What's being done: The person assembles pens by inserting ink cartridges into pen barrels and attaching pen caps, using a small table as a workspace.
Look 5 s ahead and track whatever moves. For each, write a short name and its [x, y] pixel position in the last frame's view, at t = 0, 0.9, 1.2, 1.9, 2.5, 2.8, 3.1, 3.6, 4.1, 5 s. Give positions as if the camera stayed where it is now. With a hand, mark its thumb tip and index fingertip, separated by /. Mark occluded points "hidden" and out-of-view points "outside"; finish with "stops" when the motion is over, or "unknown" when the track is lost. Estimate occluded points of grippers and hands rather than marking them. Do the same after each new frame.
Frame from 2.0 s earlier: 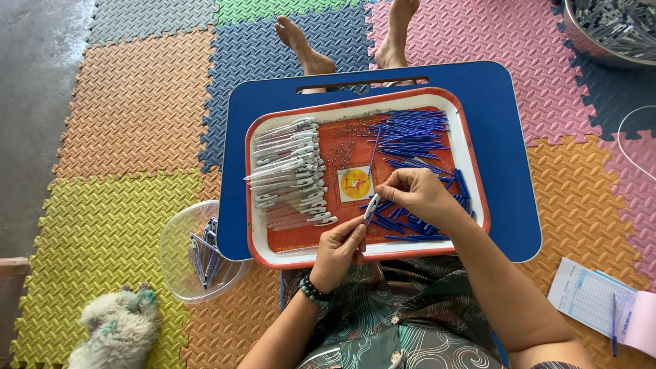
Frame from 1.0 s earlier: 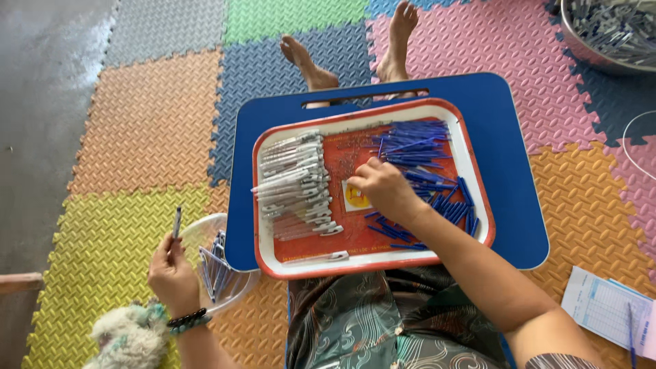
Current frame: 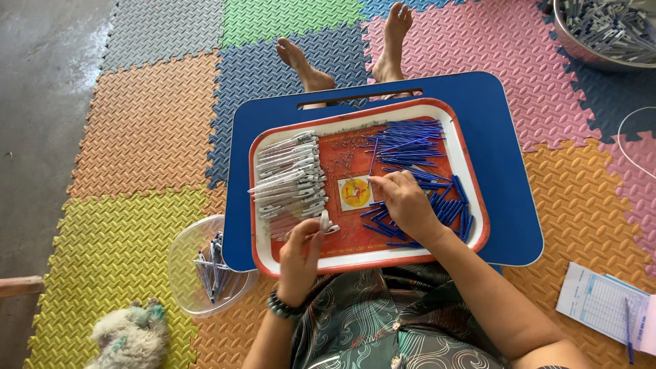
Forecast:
white and clear pen barrel: [323, 225] [353, 216] [352, 216] [352, 215] [347, 214] [343, 212] [354, 216] [360, 218] [350, 215] [352, 215]
thin blue ink cartridge: [373, 158] [373, 158] [373, 158] [373, 158] [373, 158] [373, 158] [373, 158] [373, 158] [370, 166] [360, 168]
left hand: [322, 233]/[320, 220] [353, 231]/[352, 216] [354, 231]/[352, 214] [356, 231]/[349, 215] [352, 230]/[345, 216] [348, 227]/[342, 214] [356, 231]/[353, 216] [358, 232]/[358, 218] [348, 229]/[349, 214] [346, 230]/[350, 213]
right hand: [381, 189]/[373, 183] [375, 192]/[376, 189] [376, 191]/[376, 190] [362, 234]/[359, 220] [364, 225]/[360, 210] [359, 229]/[358, 215] [368, 203]/[370, 196] [365, 204]/[362, 198] [367, 169]/[372, 161] [365, 172]/[365, 165]

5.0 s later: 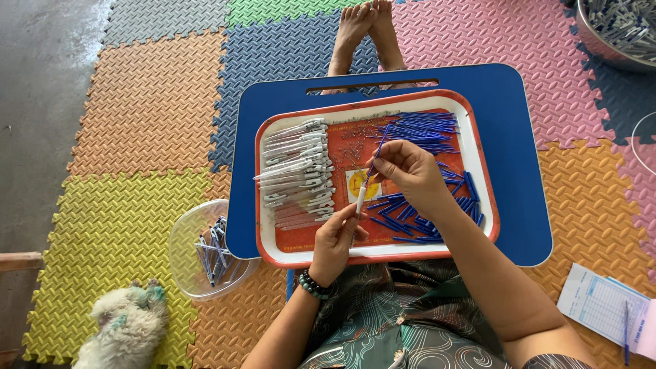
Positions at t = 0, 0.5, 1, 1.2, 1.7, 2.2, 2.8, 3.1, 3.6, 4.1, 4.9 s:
blue pen cap: hidden hidden [377, 207] [383, 185] [378, 179] [401, 163] [379, 192] [385, 181] [378, 184] [375, 185] [374, 190]
right hand: [377, 162]/[377, 155] [382, 182]/[382, 175] [378, 218]/[379, 212] [381, 193]/[379, 177] [381, 180]/[385, 164] [400, 166]/[400, 145] [387, 188]/[382, 186] [383, 185]/[384, 169] [382, 175]/[380, 172] [379, 178]/[375, 176] [374, 188]/[370, 187]

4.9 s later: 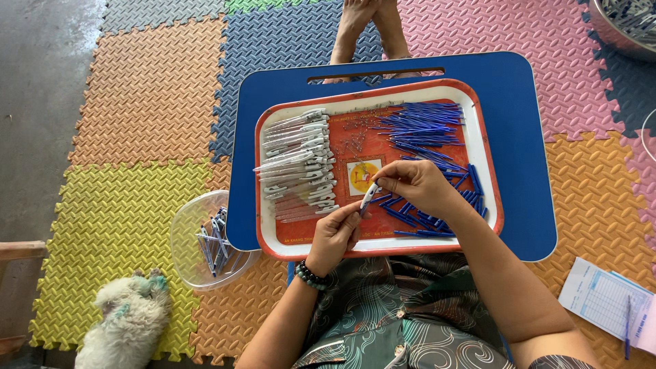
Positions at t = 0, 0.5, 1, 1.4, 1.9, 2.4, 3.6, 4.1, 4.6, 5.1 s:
white and clear pen barrel: [366, 200] [344, 196] [184, 208] hidden hidden hidden hidden hidden hidden hidden
white and clear pen barrel: hidden hidden hidden hidden [353, 204] [376, 201] stops
blue pen cap: [376, 182] [349, 176] [186, 189] hidden hidden hidden hidden hidden hidden hidden
left hand: [356, 214]/[364, 201] [336, 215]/[342, 198] [180, 221]/[173, 209] [311, 221]/[315, 215] [344, 213]/[349, 203] [372, 214]/[376, 202] stops
right hand: [376, 181]/[373, 179] [381, 175]/[379, 172] [370, 189]/[373, 192] [377, 193]/[379, 184] [390, 188]/[395, 175] [389, 182]/[394, 171] [457, 169]/[461, 165] [438, 169]/[439, 167] [440, 176]/[438, 175] [443, 174]/[443, 171]

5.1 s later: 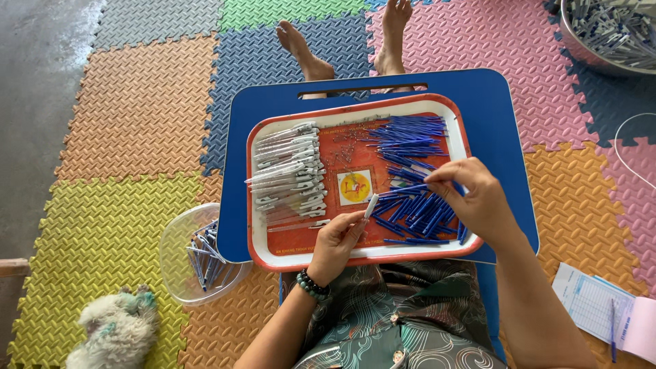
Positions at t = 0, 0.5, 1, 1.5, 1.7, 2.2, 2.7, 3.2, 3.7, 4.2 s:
thin blue ink cartridge: [408, 189] [377, 195] hidden hidden hidden hidden hidden hidden hidden hidden
right hand: [427, 184]/[428, 181] [382, 186]/[373, 183] [398, 195]/[405, 193] [397, 193]/[398, 191] [398, 195]/[397, 192] [405, 188]/[403, 186] [394, 184]/[396, 176] [387, 186]/[387, 182] [383, 194]/[379, 191] [382, 192]/[377, 190]

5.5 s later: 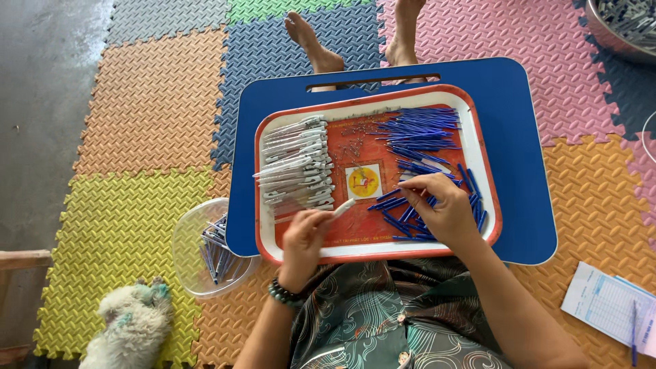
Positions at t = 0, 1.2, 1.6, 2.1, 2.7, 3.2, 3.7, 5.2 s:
white and clear pen barrel: [339, 211] [373, 211] [360, 203] [364, 205] [365, 205] [367, 213] stops
thin blue ink cartridge: hidden hidden hidden [414, 177] [415, 178] [437, 174] [404, 181] hidden
left hand: [329, 221]/[333, 215] [362, 225]/[368, 219] [355, 220]/[359, 212] [359, 222]/[361, 214] [359, 222]/[361, 215] [367, 228]/[367, 220] stops
right hand: [402, 191]/[400, 185] [395, 196]/[387, 195] [431, 176]/[435, 177] [428, 184]/[432, 181] [417, 182]/[420, 180] [440, 172]/[439, 159] [403, 179]/[424, 149] [405, 164]/[405, 163]

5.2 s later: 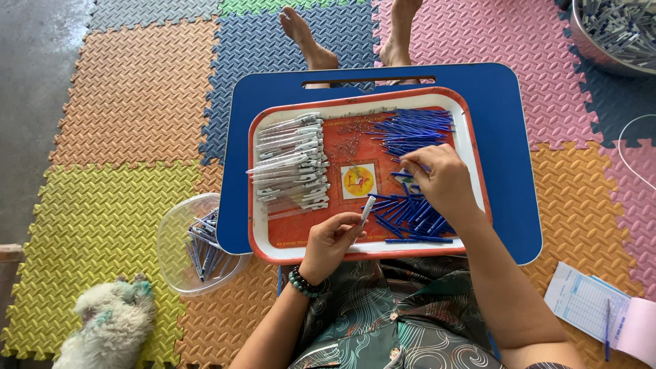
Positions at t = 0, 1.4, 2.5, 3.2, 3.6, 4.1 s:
white and clear pen barrel: [366, 212] [368, 208] [365, 204] [365, 200] [363, 200] [352, 196]
blue pen cap: [403, 174] [383, 185] [375, 186] [375, 183] [373, 182] [363, 180]
left hand: [363, 228]/[364, 219] [362, 226]/[363, 218] [357, 222]/[361, 214] [354, 221]/[358, 213] [355, 220]/[358, 211] [343, 216]/[347, 204]
right hand: [403, 162]/[403, 161] [387, 172]/[388, 168] [374, 184]/[374, 185] [363, 182]/[362, 181] [358, 176]/[365, 171] [385, 183]/[385, 173]

